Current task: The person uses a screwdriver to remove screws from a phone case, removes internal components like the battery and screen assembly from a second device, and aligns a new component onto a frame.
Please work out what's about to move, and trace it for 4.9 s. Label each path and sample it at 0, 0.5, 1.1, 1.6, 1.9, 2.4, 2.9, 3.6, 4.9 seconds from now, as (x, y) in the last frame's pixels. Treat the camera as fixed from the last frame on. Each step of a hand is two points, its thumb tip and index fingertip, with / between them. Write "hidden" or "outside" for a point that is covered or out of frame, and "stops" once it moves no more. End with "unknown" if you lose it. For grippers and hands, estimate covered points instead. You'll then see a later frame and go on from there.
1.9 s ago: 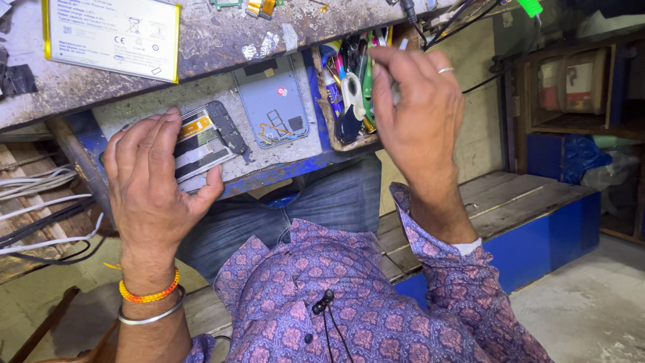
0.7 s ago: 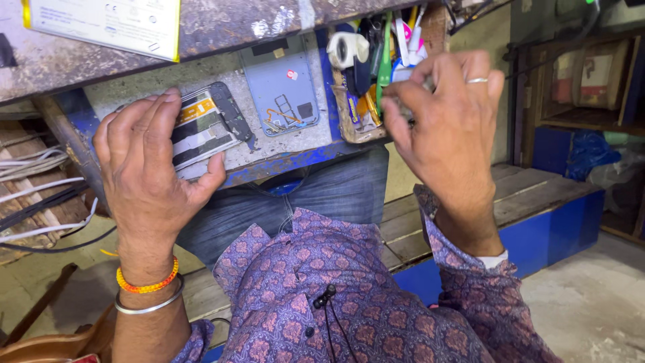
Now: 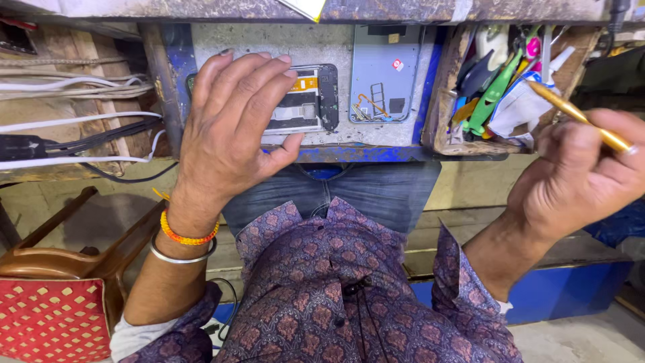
opened smartphone frame: (264, 100) (267, 110) (293, 125) (306, 132) (307, 135) (299, 145) (297, 153) (278, 113) (250, 77)
gold precision screwdriver: (579, 116) (455, 148) (428, 140) (442, 153) (453, 160) (451, 162) (442, 154) (421, 124) (392, 143)
black plastic speaker cover: (329, 97) (330, 112) (350, 134) (361, 142) (367, 146) (369, 157) (366, 161) (346, 117) (314, 79)
left hand: (297, 129)/(283, 76) (298, 140)/(288, 97) (313, 158)/(313, 110) (345, 180)/(354, 95) (344, 185)/(365, 111) (347, 189)/(371, 117) (346, 195)/(367, 123) (329, 157)/(340, 84) (321, 98)/(292, 75)
right hand: (572, 126)/(576, 128) (437, 154)/(442, 142) (417, 138)/(420, 128) (424, 150)/(434, 137) (433, 157)/(444, 144) (429, 159)/(442, 145) (427, 154)/(436, 140) (409, 126)/(409, 115) (371, 148)/(380, 131)

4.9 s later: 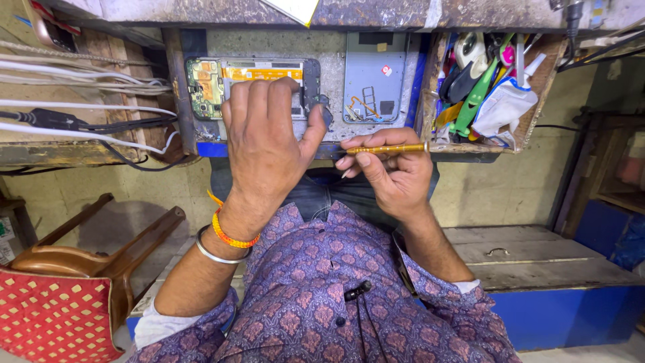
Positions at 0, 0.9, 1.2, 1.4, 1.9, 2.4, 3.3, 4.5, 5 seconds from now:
gold precision screwdriver: (384, 149) (368, 100) (362, 104) (368, 91) (377, 105) (383, 152) (376, 156) stops
black plastic speaker cover: (311, 85) (311, 85) (311, 85) (311, 85) (306, 94) (293, 93) (302, 99) outside outside
left hand: (319, 108)/(293, 88) (324, 121)/(296, 83) (326, 122)/(297, 80) (325, 121)/(296, 80) (313, 115)/(294, 81) (273, 104)/(253, 85) (305, 111)/(294, 77) (211, 4)/outside (273, 187)/(289, 180)
right hand: (365, 154)/(373, 139) (358, 100)/(359, 87) (350, 104)/(353, 89) (361, 92)/(362, 78) (370, 107)/(365, 95) (377, 155)/(371, 143) (369, 157)/(366, 146) stops

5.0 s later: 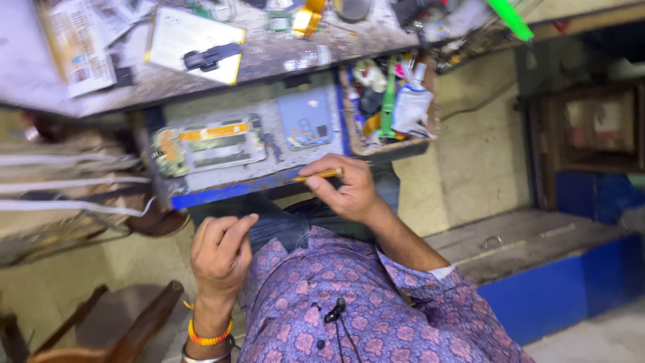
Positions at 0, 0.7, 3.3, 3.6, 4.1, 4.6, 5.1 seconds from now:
gold precision screwdriver: (319, 175) (512, 220) hidden hidden hidden hidden hidden
left hand: (243, 227)/(252, 217) (317, 241)/(343, 230) unknown
right hand: (313, 176)/(308, 172) (497, 216)/(502, 198) (366, 170)/(400, 139) (362, 167)/(400, 137) (402, 144)/(399, 141) (467, 78)/(456, 81) (445, 66)/(436, 68)

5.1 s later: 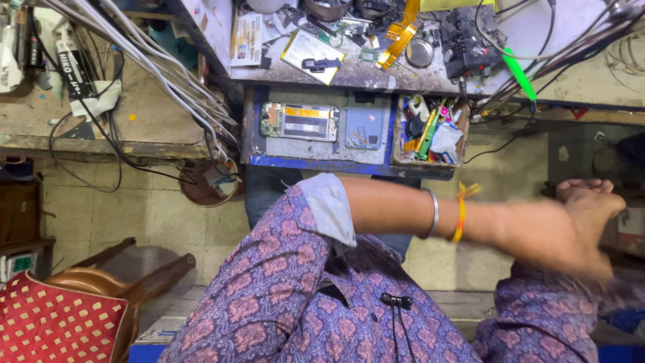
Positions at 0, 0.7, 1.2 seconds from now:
left hand: (559, 271)/(574, 256) (585, 285)/(591, 275) outside
right hand: (492, 150)/(484, 149) (523, 151)/(515, 147) (360, 239)/(348, 230)

